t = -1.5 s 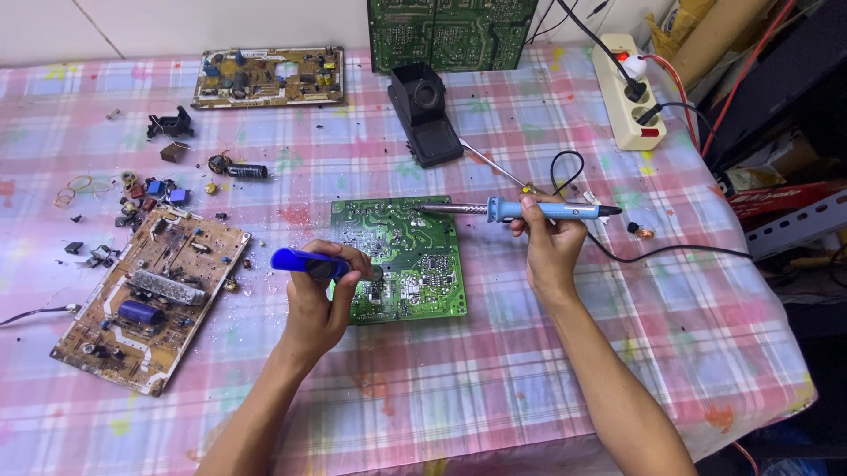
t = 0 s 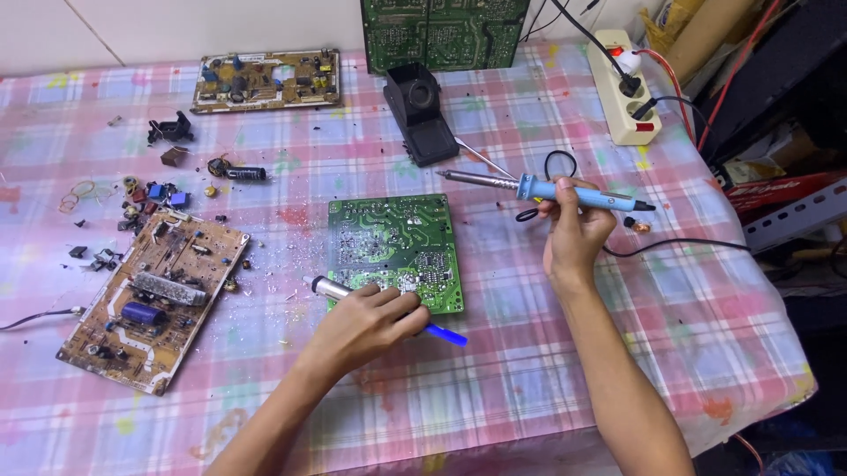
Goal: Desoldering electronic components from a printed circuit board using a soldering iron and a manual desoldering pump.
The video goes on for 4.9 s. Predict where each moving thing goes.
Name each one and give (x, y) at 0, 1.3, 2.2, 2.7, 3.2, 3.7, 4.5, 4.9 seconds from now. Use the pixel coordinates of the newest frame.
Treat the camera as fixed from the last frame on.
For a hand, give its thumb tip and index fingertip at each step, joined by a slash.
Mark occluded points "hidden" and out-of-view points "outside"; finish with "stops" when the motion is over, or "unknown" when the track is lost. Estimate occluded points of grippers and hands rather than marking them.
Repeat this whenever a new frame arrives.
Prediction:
light blue soldering iron: (545, 190) (595, 177) (584, 191) (542, 206) (503, 227) (533, 219) (577, 190) (529, 201)
blue and silver desoldering pump: (386, 309) (358, 99) (361, 88) (351, 88) (350, 89) (351, 90) (380, 288) (392, 325)
small green and brown circuit board: (394, 255) (395, 156) (392, 156) (386, 146) (387, 143) (387, 144) (399, 235) (401, 251)
small dark cube component: hidden (421, 228) (421, 228) (421, 228) (414, 226) (441, 202) (479, 167) (479, 167)
left hand: (416, 321)/(413, 317) (397, 106)/(391, 77) (380, 89)/(388, 96) (350, 83)/(381, 61) (353, 86)/(381, 58) (357, 90)/(381, 58) (406, 282)/(415, 280) (421, 316)/(432, 315)
right hand: (560, 179)/(557, 181) (620, 171)/(610, 175) (604, 180)/(596, 182) (548, 189)/(543, 195) (503, 215)/(503, 222) (532, 209)/(530, 210) (588, 178)/(584, 182) (535, 188)/(532, 190)

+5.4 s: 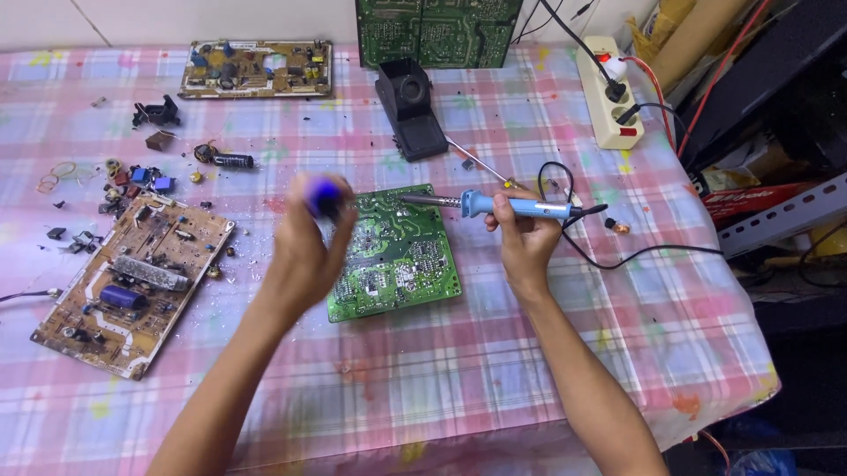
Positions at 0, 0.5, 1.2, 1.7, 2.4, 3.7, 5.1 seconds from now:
blue and silver desoldering pump: (328, 201) (288, 189) (267, 208) (310, 223) (311, 219) (340, 220) (345, 227)
left hand: (351, 211)/(340, 193) (316, 200)/(302, 189) (289, 203)/(275, 188) (332, 222)/(325, 211) (331, 220)/(325, 201) (365, 224)/(341, 209) (372, 227)/(352, 216)

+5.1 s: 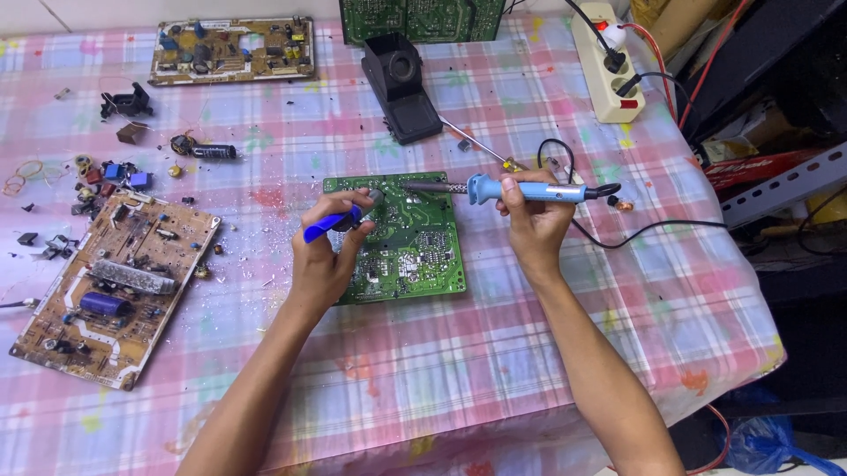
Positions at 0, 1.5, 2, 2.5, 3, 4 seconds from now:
light blue soldering iron: (500, 190) (499, 190) (500, 191) (514, 184) (538, 176) (508, 182)
blue and silver desoldering pump: (343, 219) (344, 202) (344, 201) (359, 189) (410, 117) (314, 201)
left hand: (372, 219)/(350, 208) (365, 207)/(338, 195) (363, 207)/(337, 193) (380, 201)/(357, 180) (427, 142)/(411, 112) (344, 203)/(325, 187)
right hand: (507, 175)/(504, 182) (504, 179)/(501, 182) (504, 179)/(501, 182) (525, 171)/(521, 175) (549, 160)/(542, 164) (517, 167)/(513, 172)

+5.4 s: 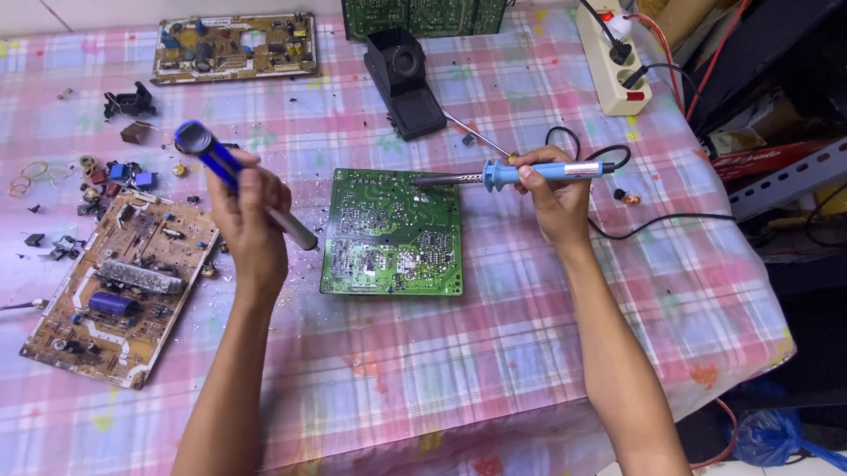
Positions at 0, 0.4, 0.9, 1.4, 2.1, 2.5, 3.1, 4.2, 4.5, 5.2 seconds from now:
light blue soldering iron: (513, 175) (512, 176) (508, 178) (512, 174) (521, 170) (535, 165) (523, 170) (505, 180) (494, 189) (489, 193)
blue and silver desoldering pump: (246, 188) (211, 207) (211, 200) (363, 157) (353, 161) (375, 141) (279, 174) (231, 214) (327, 184) (337, 168)
left hand: (249, 170)/(254, 161) (147, 178)/(216, 214) (205, 185)/(170, 203) (385, 170)/(372, 142) (374, 171)/(356, 151) (399, 154)/(385, 131) (314, 164)/(297, 153) (236, 213)/(206, 231) (344, 187)/(331, 158) (358, 175)/(329, 153)
right hand: (519, 164)/(517, 166) (522, 169)/(519, 169) (518, 172)/(515, 170) (518, 161)/(513, 164) (531, 155)/(526, 159) (548, 148)/(542, 154) (533, 156)/(531, 160) (513, 167)/(510, 171) (496, 184)/(495, 183) (485, 188)/(486, 190)

